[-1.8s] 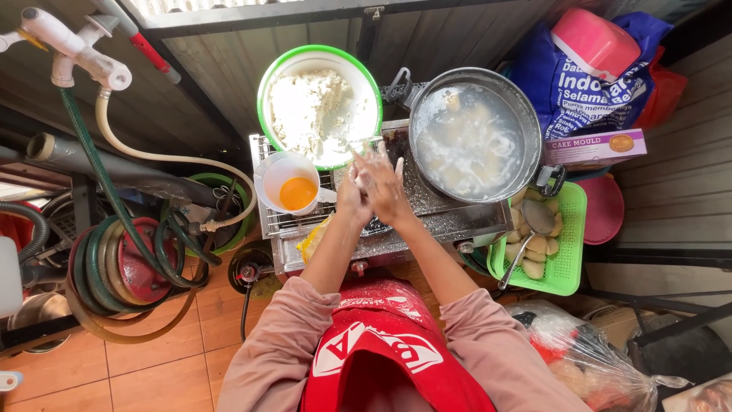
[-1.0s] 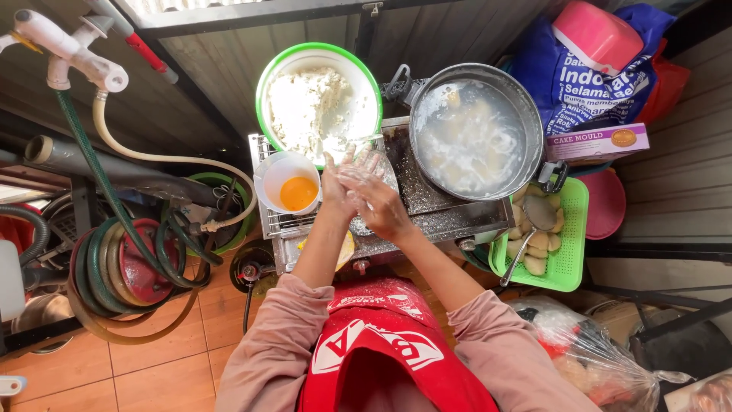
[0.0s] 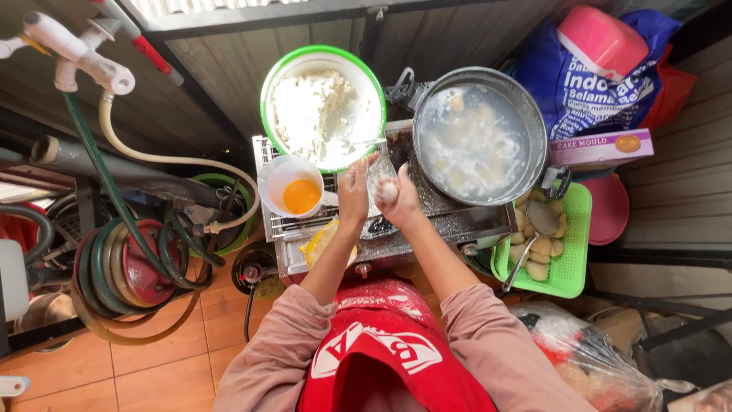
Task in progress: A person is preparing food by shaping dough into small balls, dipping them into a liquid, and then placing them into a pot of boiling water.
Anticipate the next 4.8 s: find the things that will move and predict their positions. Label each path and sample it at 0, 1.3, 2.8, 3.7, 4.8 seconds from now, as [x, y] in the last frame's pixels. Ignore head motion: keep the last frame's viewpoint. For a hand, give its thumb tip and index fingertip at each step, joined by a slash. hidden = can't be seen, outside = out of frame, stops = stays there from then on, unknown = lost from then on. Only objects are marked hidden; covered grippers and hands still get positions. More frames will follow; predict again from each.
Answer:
small white dough piece: [388, 191] [366, 193] hidden [286, 218] [381, 182]
left hand: [360, 156]/[376, 150] [359, 168]/[371, 166] [310, 176]/[323, 179] [273, 193]/[282, 186] [376, 158]/[368, 147]
right hand: [409, 163]/[384, 181] [376, 168]/[369, 168] [359, 205]/[356, 198] [331, 239]/[333, 241] [384, 158]/[374, 175]

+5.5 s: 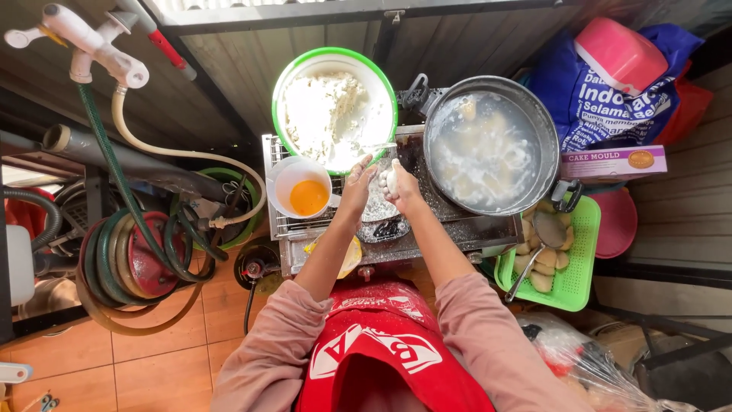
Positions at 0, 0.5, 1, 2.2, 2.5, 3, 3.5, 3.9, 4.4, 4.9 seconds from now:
small white dough piece: [391, 181] [346, 199] [331, 218] [364, 191] [374, 185] [375, 183] [374, 178] stops
left hand: [371, 169]/[368, 154] [341, 175]/[350, 175] [333, 200]/[337, 183] [360, 170]/[367, 166] [368, 165]/[376, 162] [372, 164]/[381, 162] [362, 159]/[379, 160] [361, 159]/[375, 167] [367, 162]/[380, 163] [365, 157]/[384, 154]
right hand: [398, 158]/[385, 176] [399, 177]/[392, 178] [328, 248]/[329, 244] [374, 192]/[368, 178] [376, 198]/[371, 179] [378, 188]/[370, 173] [382, 181]/[373, 167] [378, 186]/[365, 174] [380, 184]/[366, 172] [383, 180]/[368, 161]

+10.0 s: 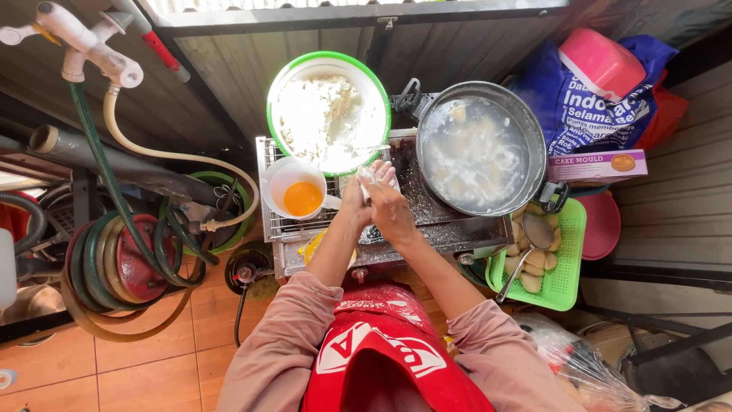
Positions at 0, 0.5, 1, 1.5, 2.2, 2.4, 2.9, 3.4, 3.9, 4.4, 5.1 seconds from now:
small white dough piece: [365, 185] [366, 188] [367, 188] [368, 186] [383, 183] [391, 182] [365, 194] [294, 203] [244, 215] [281, 208] [301, 206]
translucent plastic measuring jug: [295, 188] [295, 188] [295, 188] [295, 188] [295, 188] [295, 188] [295, 188] [294, 190] [304, 195] [334, 188] [325, 198]
left hand: [362, 166]/[381, 160] [360, 165]/[379, 159] [358, 160]/[382, 154] [357, 159]/[382, 157] [369, 164]/[381, 165] [381, 204]/[379, 168] [380, 191]/[367, 188] [322, 199]/[311, 202] [273, 205]/[262, 211] [305, 207]/[291, 206] [324, 207]/[309, 199]
right hand: [373, 193]/[359, 178] [373, 194]/[360, 174] [369, 190]/[360, 175] [374, 190]/[358, 172] [382, 183]/[379, 169] [388, 181]/[386, 171] [369, 192]/[361, 179] [328, 190]/[334, 178] [329, 200]/[329, 189] [357, 161]/[357, 150] [331, 171]/[340, 161]

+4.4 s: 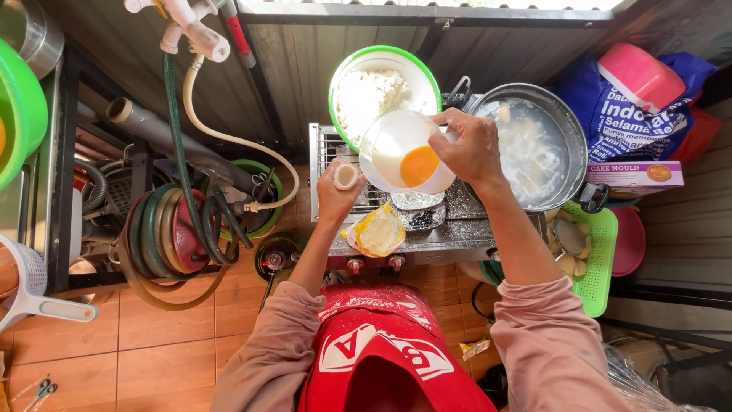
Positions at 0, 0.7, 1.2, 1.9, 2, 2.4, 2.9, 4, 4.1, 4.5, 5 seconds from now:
small white dough piece: [345, 176] [363, 176] [364, 176] [365, 177] [365, 177] [364, 177] [360, 175] [312, 166] [304, 167] [320, 169] [358, 174]
translucent plastic measuring jug: [406, 153] [402, 159] [401, 157] [403, 159] [403, 159] [403, 159] [401, 158] [371, 160] [362, 161] [351, 171] [349, 164]
left hand: [367, 177]/[355, 175] [384, 179]/[371, 170] [387, 178]/[374, 170] [389, 180]/[375, 170] [389, 179]/[376, 170] [389, 179]/[376, 170] [385, 178]/[372, 170] [337, 163]/[324, 161] [332, 165]/[316, 164] [353, 179]/[335, 171] [387, 193]/[378, 173]
right hand: [431, 129]/[430, 120] [410, 134]/[417, 127] [404, 133]/[412, 126] [404, 137]/[410, 131] [403, 137]/[410, 131] [401, 136]/[408, 129] [411, 133]/[417, 123] [400, 146]/[395, 143] [392, 153]/[390, 148] [377, 171]/[380, 165] [385, 152]/[395, 134]

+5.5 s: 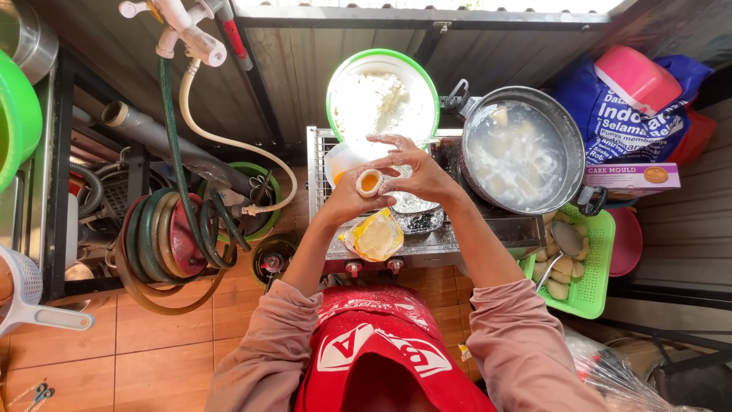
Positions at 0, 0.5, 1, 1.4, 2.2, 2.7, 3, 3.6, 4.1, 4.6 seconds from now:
small white dough piece: [369, 182] [368, 188] [370, 189] [373, 190] [412, 192] [462, 180] [488, 176] [506, 168] [502, 144] [518, 143]
left hand: [397, 203]/[395, 167] [403, 203]/[393, 187] [403, 210]/[402, 184] [405, 209]/[401, 189] [425, 208]/[423, 196] [484, 202]/[477, 186] [524, 196]/[510, 184] [530, 189]/[528, 170] [526, 156]/[520, 138] [531, 157]/[534, 136]
right hand: [378, 192]/[366, 163] [376, 189]/[371, 176] [371, 199]/[363, 180] [372, 194]/[367, 180] [397, 199]/[395, 185] [460, 188]/[459, 160] [493, 177]/[492, 165] [530, 163]/[530, 138] [579, 161]/[576, 155] [562, 171]/[553, 167]

